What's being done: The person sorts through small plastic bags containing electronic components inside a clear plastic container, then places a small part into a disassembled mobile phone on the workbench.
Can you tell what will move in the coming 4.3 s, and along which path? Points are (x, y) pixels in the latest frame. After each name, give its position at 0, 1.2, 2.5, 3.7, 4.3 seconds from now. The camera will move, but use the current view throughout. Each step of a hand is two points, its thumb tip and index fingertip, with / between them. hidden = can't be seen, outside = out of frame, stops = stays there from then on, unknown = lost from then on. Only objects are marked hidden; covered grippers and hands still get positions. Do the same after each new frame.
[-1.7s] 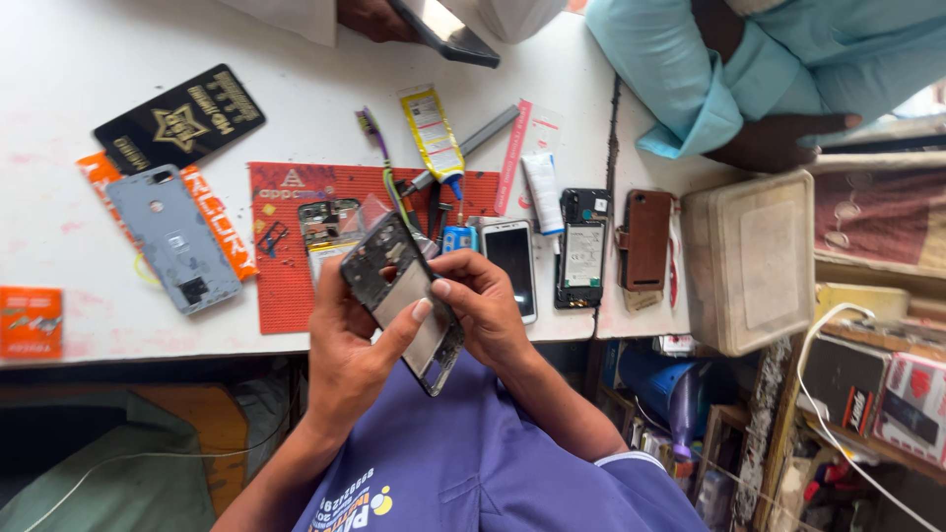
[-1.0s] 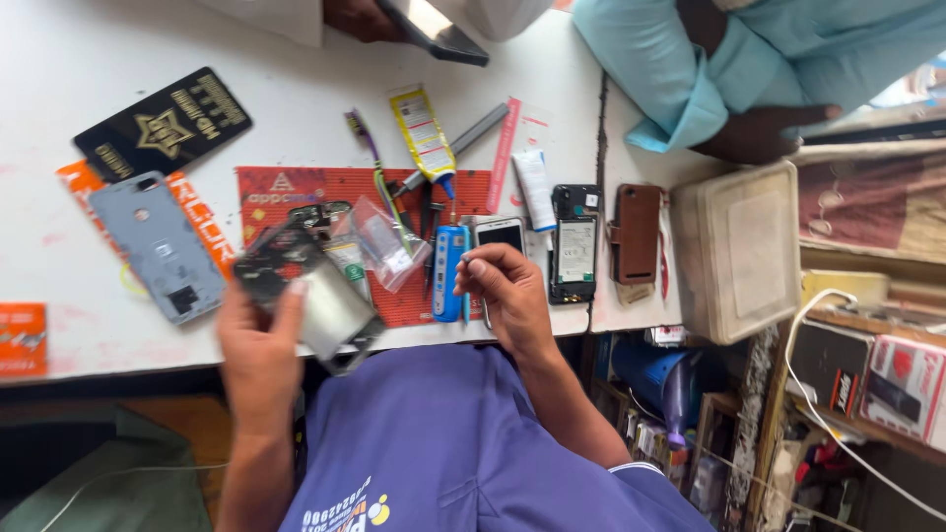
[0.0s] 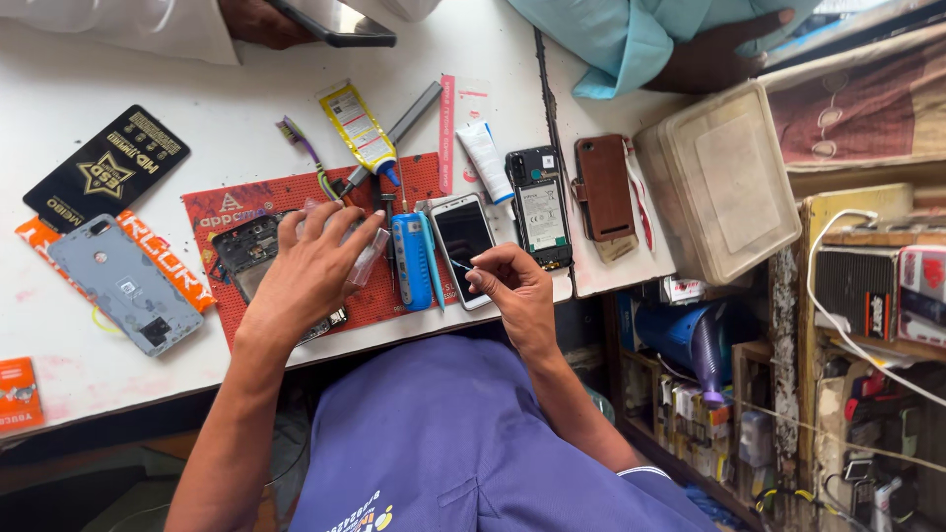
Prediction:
small clear zip bag: (365, 254) (482, 271) (753, 285) (850, 199) (807, 183)
translucent plastic box lid: (729, 180) (729, 180) (729, 180) (730, 185) (705, 180)
left hand: (353, 282)/(376, 216) (475, 300)/(443, 235) (620, 273)/(621, 260) (716, 210)/(706, 190) (722, 210)/(701, 182)
right hand: (470, 275)/(472, 263) (472, 300)/(490, 253) (716, 272)/(725, 256) (739, 150)/(737, 121) (683, 129)/(687, 118)

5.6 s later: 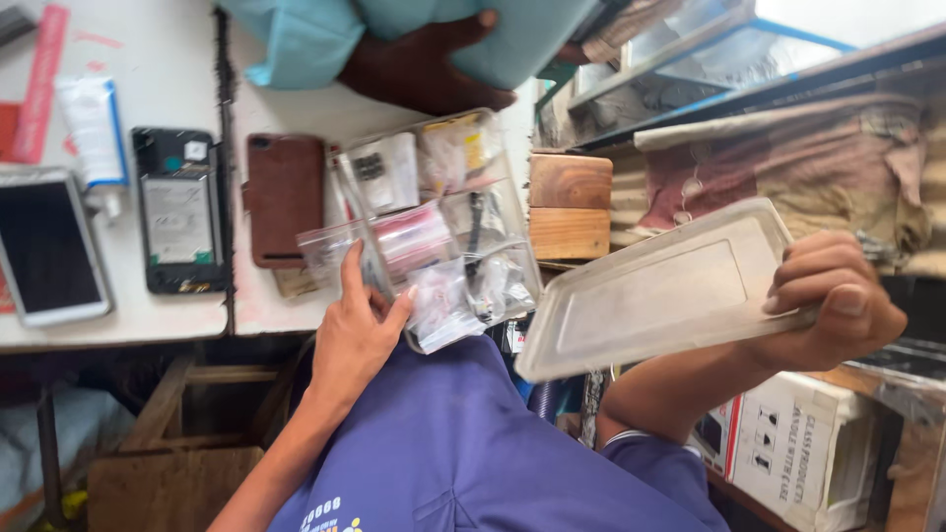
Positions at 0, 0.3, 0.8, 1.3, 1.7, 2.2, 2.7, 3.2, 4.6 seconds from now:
small clear zip bag: (331, 254) (309, 270) stops
clear plastic compartment box: (436, 229) (436, 226) (429, 215) (439, 228) (441, 238) (451, 254) stops
translucent plastic box lid: (662, 293) (687, 309) (650, 284) (549, 251) (541, 245) hidden hidden hidden hidden
clear zip bag with pinkish parts: (418, 251) (418, 251) (418, 251) (418, 251) (418, 251) (418, 251) (441, 292) (441, 279) (419, 271)
left hand: (405, 294)/(357, 247) (396, 284)/(370, 241) (377, 294)/(360, 242) (392, 304)/(368, 253) (426, 322)/(386, 280) (421, 322)/(384, 289) (394, 316)/(384, 298) (419, 263)/(398, 232) (393, 254)/(385, 242)
right hand: (848, 289)/(784, 296) (842, 365)/(792, 375) (748, 371)/(740, 369) (486, 347)/(501, 343) (521, 342)/(526, 329) (564, 294)/(585, 271) (447, 267)/(443, 251) (451, 241)/(451, 225) (444, 241)/(443, 220)

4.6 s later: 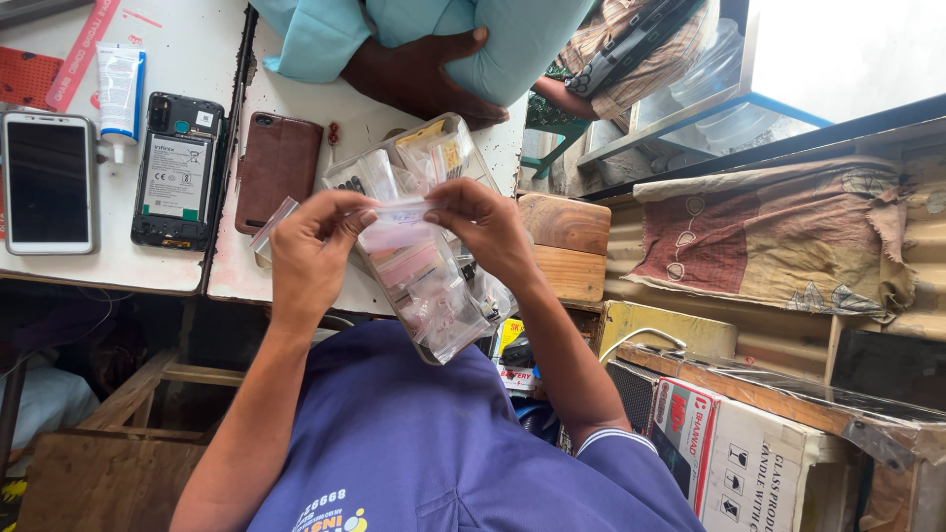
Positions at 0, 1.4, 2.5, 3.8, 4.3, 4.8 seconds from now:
clear zip bag with pinkish parts: (395, 228) (405, 254) outside outside outside outside
left hand: (376, 215)/(370, 203) (355, 291)/(368, 290) outside outside outside outside
right hand: (428, 217)/(429, 198) (450, 242)/(448, 229) outside outside outside outside

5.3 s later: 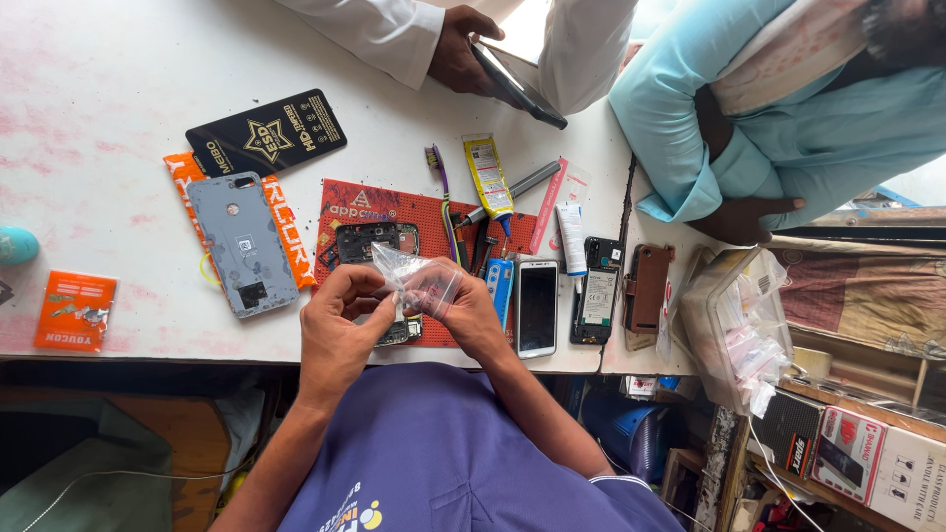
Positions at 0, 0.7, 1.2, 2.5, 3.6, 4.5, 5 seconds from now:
black phone mid-frame: (365, 259) (365, 259) (365, 259) (384, 299) stops
clear zip bag with pinkish parts: (414, 281) (328, 215) (354, 71) stops
left hand: (394, 297)/(384, 282) (299, 225)/(284, 221) (350, 242)/(318, 223) (355, 264)/(341, 233) (357, 265)/(341, 236) (358, 268)/(342, 238) (363, 272)/(347, 242)
right hand: (411, 298)/(407, 295) (434, 272)/(428, 265) (433, 274)/(430, 267) (431, 288)/(441, 272) (429, 288)/(437, 270) (428, 291)/(440, 269) (433, 287)/(447, 268)

